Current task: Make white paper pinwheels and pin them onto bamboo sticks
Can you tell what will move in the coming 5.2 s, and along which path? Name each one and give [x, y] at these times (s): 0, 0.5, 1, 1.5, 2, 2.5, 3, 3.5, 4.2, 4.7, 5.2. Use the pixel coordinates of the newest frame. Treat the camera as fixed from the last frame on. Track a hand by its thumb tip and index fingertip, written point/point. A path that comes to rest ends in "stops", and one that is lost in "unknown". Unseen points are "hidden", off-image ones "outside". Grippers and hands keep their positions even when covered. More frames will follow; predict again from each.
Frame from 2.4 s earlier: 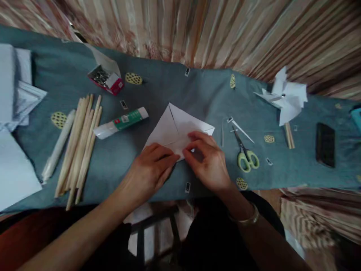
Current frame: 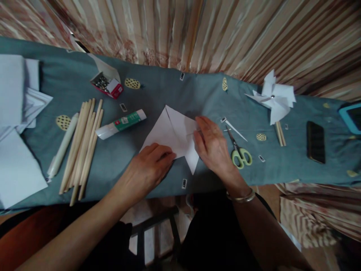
white paper pinwheel: [175, 140] [171, 150] [171, 150] [169, 151] [169, 150] [170, 150] [169, 150] [169, 151] [170, 151] [173, 153] [174, 156]
left hand: [171, 162]/[175, 158] [156, 164]/[165, 158] [166, 180]/[172, 175] [168, 181]/[171, 171] [167, 182]/[175, 171] [169, 181]/[175, 172] [169, 181]/[174, 172] [169, 180]/[174, 173] [168, 179]/[174, 174] [152, 171]/[161, 165] [174, 183]/[179, 173]
right hand: [197, 135]/[194, 119] [198, 163]/[198, 155] [199, 170]/[185, 164] [180, 158]/[177, 160] [176, 157]/[174, 159] [175, 156]/[175, 157] [175, 157]/[171, 155] [177, 159]/[167, 155] [185, 153]/[173, 145] [203, 154]/[199, 148] [204, 166]/[196, 160]

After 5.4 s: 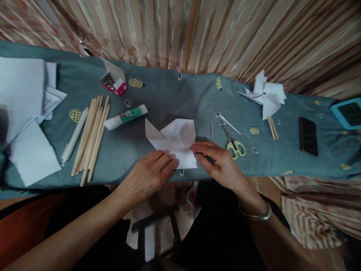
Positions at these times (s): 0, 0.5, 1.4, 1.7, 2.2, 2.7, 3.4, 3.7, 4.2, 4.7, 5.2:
left hand: [173, 170]/[178, 163] [169, 173]/[173, 170] [170, 175]/[174, 170] [168, 174]/[176, 162] [166, 173]/[176, 164] [168, 174]/[176, 166] [170, 173]/[176, 166] [169, 172]/[175, 166] [172, 172]/[176, 165] [155, 154]/[163, 151] [175, 170]/[177, 165]
right hand: [199, 156]/[188, 150] [189, 161]/[185, 161] [182, 154]/[183, 157] [182, 154]/[181, 155] [181, 153]/[181, 154] [181, 153]/[181, 154] [182, 154]/[174, 149] [181, 156]/[172, 151] [182, 157]/[172, 150] [200, 143]/[199, 134] [204, 149]/[196, 144]

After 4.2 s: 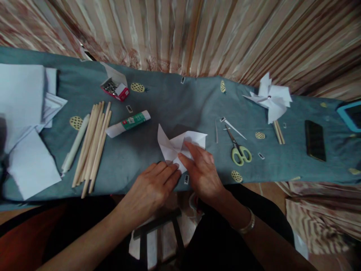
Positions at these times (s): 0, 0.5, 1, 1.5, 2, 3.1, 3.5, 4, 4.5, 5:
left hand: [177, 181]/[181, 173] [159, 162]/[167, 159] [181, 179]/[183, 174] [176, 178]/[178, 176] [177, 184]/[181, 177] [180, 183]/[188, 178] [181, 182]/[187, 179] [182, 184]/[186, 181] [183, 185]/[186, 182] [184, 187]/[186, 183]
right hand: [187, 165]/[177, 157] [206, 149]/[204, 139] [211, 157]/[202, 152] [209, 169]/[203, 167] [193, 159]/[188, 159] [185, 155]/[182, 154] stops

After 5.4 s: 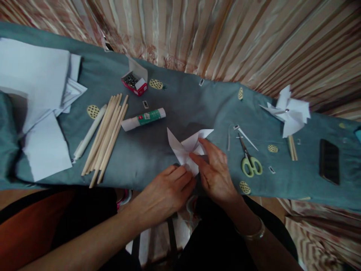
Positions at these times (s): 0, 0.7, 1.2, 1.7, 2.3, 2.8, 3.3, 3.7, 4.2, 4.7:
left hand: [192, 189]/[195, 185] [182, 166]/[189, 158] [189, 159]/[192, 154] [188, 165]/[190, 160] [189, 165]/[191, 159] [191, 167]/[196, 157] [193, 179]/[199, 173] [192, 179]/[198, 173] stops
right hand: [199, 163]/[188, 155] [200, 163]/[186, 156] [200, 164]/[189, 153] [201, 164]/[189, 154] [204, 165]/[192, 153] [204, 165]/[191, 153] [200, 166]/[189, 156] [210, 170]/[201, 158] [206, 172]/[194, 164] [205, 172]/[194, 165]

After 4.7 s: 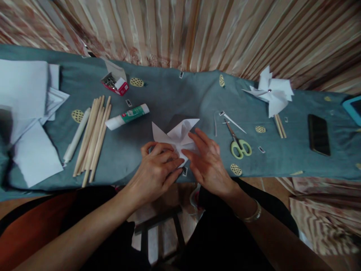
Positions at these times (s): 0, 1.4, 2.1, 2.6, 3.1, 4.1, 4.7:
white paper pinwheel: [179, 144] [178, 145] [176, 142] [174, 141] [169, 141] [86, 104] hidden
left hand: [181, 168]/[186, 164] [177, 162]/[179, 152] [163, 149]/[159, 138] [173, 141]/[174, 137] [177, 148]/[169, 135] [78, 111]/[77, 97] unknown
right hand: [193, 160]/[182, 155] [191, 159]/[177, 147] [186, 147]/[175, 146] [185, 152]/[173, 144] [183, 174]/[167, 146] [201, 126]/[194, 114] [102, 75]/[106, 82]

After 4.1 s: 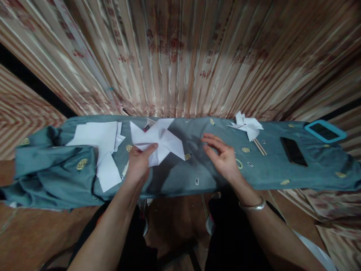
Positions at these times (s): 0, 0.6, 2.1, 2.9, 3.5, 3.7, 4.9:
white paper pinwheel: [159, 141] [85, 133] [111, 135] [177, 140] [195, 151] [195, 154] [196, 155]
metal thumbtack: hidden hidden [160, 128] [179, 142] [198, 158] stops
left hand: [160, 143]/[153, 139] [92, 137]/[84, 134] [114, 137]/[106, 134] [178, 141]/[172, 137] [198, 153]/[194, 149] [199, 154]/[195, 151] [200, 157]/[195, 152]
right hand: [204, 147]/[200, 142] [148, 126]/[148, 128] [160, 126]/[156, 129] [193, 161]/[191, 163] [200, 160]/[200, 162] stops

